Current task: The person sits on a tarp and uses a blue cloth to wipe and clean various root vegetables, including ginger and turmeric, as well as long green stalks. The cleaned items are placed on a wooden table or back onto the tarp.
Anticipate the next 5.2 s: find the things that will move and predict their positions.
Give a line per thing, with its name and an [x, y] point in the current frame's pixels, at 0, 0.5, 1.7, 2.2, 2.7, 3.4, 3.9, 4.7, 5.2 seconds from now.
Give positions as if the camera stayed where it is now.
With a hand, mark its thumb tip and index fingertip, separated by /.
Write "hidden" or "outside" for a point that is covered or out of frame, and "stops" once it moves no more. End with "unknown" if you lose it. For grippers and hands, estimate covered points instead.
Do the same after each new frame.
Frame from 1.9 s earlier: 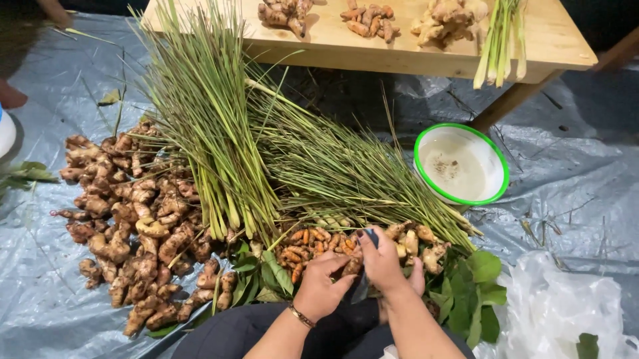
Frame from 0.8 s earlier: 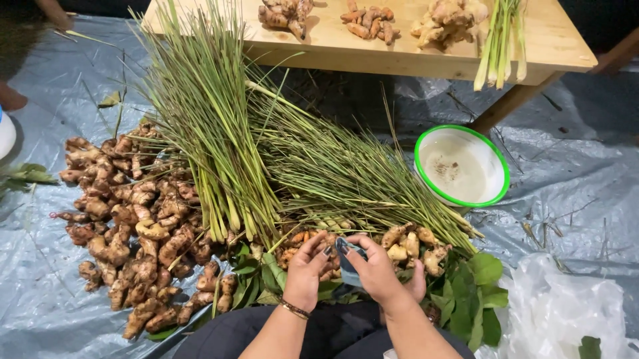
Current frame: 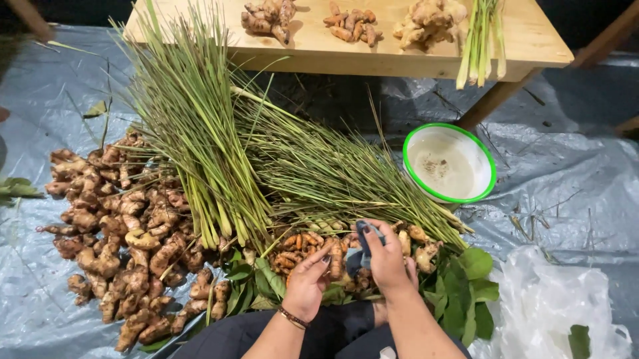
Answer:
blue cloth: [360, 249] [356, 252] [322, 262] [358, 254] [326, 251] [328, 277] [338, 257] [343, 252] [421, 210]
orange turmeric root: [335, 259] [340, 257] hidden [348, 268] hidden hidden [313, 255] [323, 259] [288, 252]
left hand: [324, 264]/[330, 247] [340, 271]/[343, 250] [312, 267]/[320, 266] [352, 277]/[354, 266] [331, 258]/[335, 262] [312, 246]/[323, 250] [326, 262]/[322, 251] [336, 265]/[333, 255] [281, 237]/[284, 236]
right hand: [368, 232]/[363, 222] [365, 235]/[354, 229] [323, 260]/[317, 241] [362, 233]/[355, 227] [334, 255]/[317, 233] [335, 272]/[325, 276] [354, 237]/[349, 238] [339, 246]/[334, 243] [415, 204]/[428, 189]

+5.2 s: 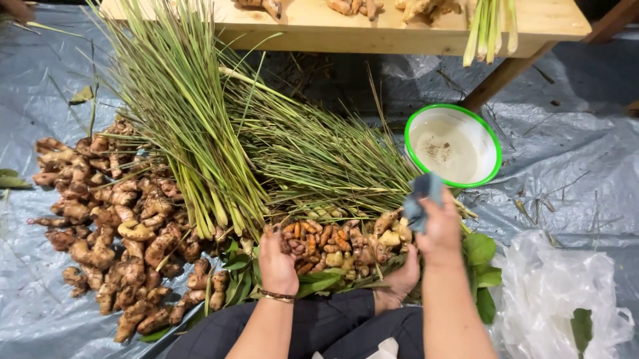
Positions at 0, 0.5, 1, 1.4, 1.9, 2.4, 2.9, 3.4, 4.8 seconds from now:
blue cloth: [422, 199] [454, 159] [443, 164] [434, 168] [439, 165] [398, 192] [316, 232] [311, 254] [322, 248]
orange turmeric root: [283, 244] [296, 239] [298, 237] [297, 236] [295, 237] [306, 230] [313, 247] [311, 258] hidden
left hand: [275, 228]/[278, 227] [291, 231]/[295, 226] [294, 231]/[300, 223] [293, 231]/[300, 226] [295, 234]/[301, 225] [310, 243]/[302, 218] [312, 261]/[309, 236] [314, 262]/[311, 232] [308, 249]/[311, 228]
right hand: [416, 193]/[431, 176] [458, 168]/[457, 157] [440, 173]/[438, 175] [431, 170]/[429, 166] [437, 164]/[440, 166] [402, 202]/[397, 177] [327, 241]/[316, 230] [318, 261]/[307, 251] [321, 250]/[312, 239]

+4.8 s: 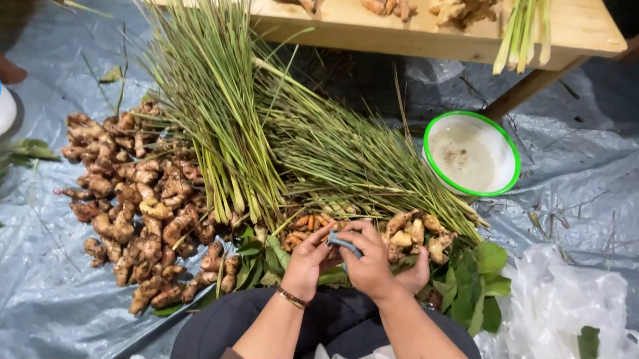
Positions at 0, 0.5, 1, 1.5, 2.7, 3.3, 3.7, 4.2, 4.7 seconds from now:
blue cloth: [344, 246] [370, 227] [353, 231] [366, 230] [336, 241] [351, 245] [345, 233] [356, 240] [334, 244]
orange turmeric root: hidden [340, 243] [339, 245] [328, 239] hidden [343, 266] [335, 258] [352, 255] hidden
left hand: [329, 246]/[332, 226] [338, 246]/[342, 228] [334, 249]/[340, 235] [322, 241]/[325, 229] [333, 247]/[340, 240] [345, 255]/[347, 245] [334, 248]/[341, 241] [350, 258]/[352, 248] [335, 255]/[337, 247]
right hand: [343, 249]/[336, 237] [370, 220]/[369, 212] [349, 235]/[346, 225] [377, 218]/[374, 212] [343, 248]/[345, 221] [361, 227]/[356, 223] [348, 241]/[351, 217] [366, 222]/[356, 225] [345, 238]/[355, 210]

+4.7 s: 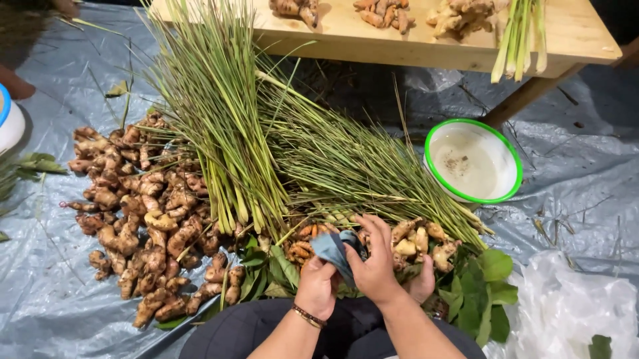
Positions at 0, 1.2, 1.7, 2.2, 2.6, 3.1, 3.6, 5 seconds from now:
blue cloth: [335, 252] [327, 258] [348, 275] [339, 267] [354, 261] [333, 247] [373, 248] [346, 264]
left hand: [337, 263]/[339, 255] [336, 265]/[331, 251] [357, 274]/[351, 249] [332, 253]/[335, 246] [341, 259]/[336, 244] [336, 259]/[333, 243] [341, 262]/[336, 242] [344, 270]/[349, 254]
right hand: [346, 246]/[357, 218] [356, 245]/[346, 254] [368, 231]/[359, 238] [344, 249]/[343, 238] [370, 230]/[367, 231] [336, 252]/[332, 230] [393, 217]/[379, 212] [348, 237]/[334, 234]

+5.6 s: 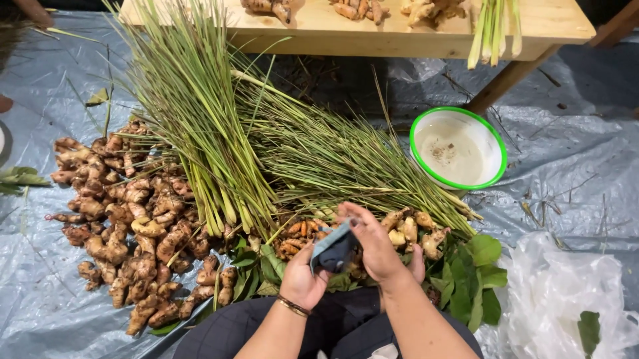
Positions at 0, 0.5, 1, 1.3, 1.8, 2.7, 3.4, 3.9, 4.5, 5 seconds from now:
blue cloth: [333, 249] [326, 243] [323, 240] [329, 246] [357, 244] [339, 241] [351, 255] [344, 249] [352, 255] [348, 247]
orange turmeric root: hidden [272, 231] [292, 235] [304, 237] [324, 241] [326, 254] [341, 255] [330, 254] [336, 244] [332, 250]
left hand: [312, 246]/[321, 239] [261, 227]/[269, 216] [316, 244]/[319, 235] [326, 254]/[325, 239] [324, 255]/[320, 233] [334, 260]/[328, 237] [343, 271]/[340, 251] [328, 255]/[332, 245] [326, 255]/[331, 240] [335, 261]/[337, 245]
right hand: [352, 224]/[345, 205] [365, 241]/[366, 238] [335, 266]/[331, 241] [329, 251]/[328, 230] [382, 215]/[374, 206] [340, 249]/[331, 223] [352, 229]/[350, 226] [339, 247]/[340, 228] [370, 218]/[360, 216] [342, 243]/[341, 236]

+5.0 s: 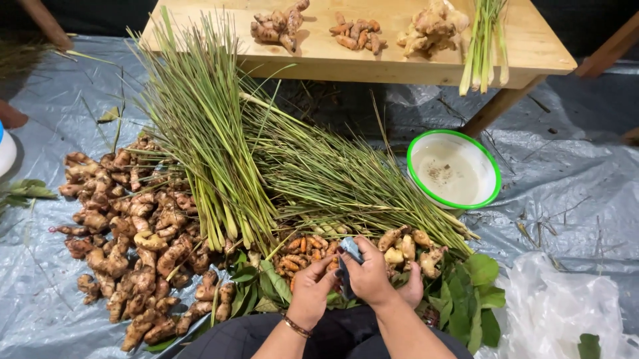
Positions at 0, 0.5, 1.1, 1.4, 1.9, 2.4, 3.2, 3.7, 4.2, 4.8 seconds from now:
blue cloth: [348, 259] [349, 261] [352, 262] [340, 261] [354, 272] [352, 270] [350, 263] [356, 267] [339, 256] [349, 251]
left hand: [335, 274]/[337, 259] [328, 266]/[331, 260] [323, 266]/[327, 258] [336, 275]/[340, 263] [325, 268]/[330, 260] [339, 283]/[344, 264] [337, 280]/[343, 268] [331, 272]/[339, 264] [336, 281]/[343, 268] [316, 266]/[328, 265]
right hand: [342, 255]/[342, 249] [343, 261]/[340, 249] [356, 250]/[343, 240] [338, 263]/[335, 254] [361, 237]/[346, 240] [349, 249]/[344, 258] [345, 256]/[339, 258] [367, 234]/[359, 231] [342, 264]/[328, 252] [366, 235]/[340, 227]

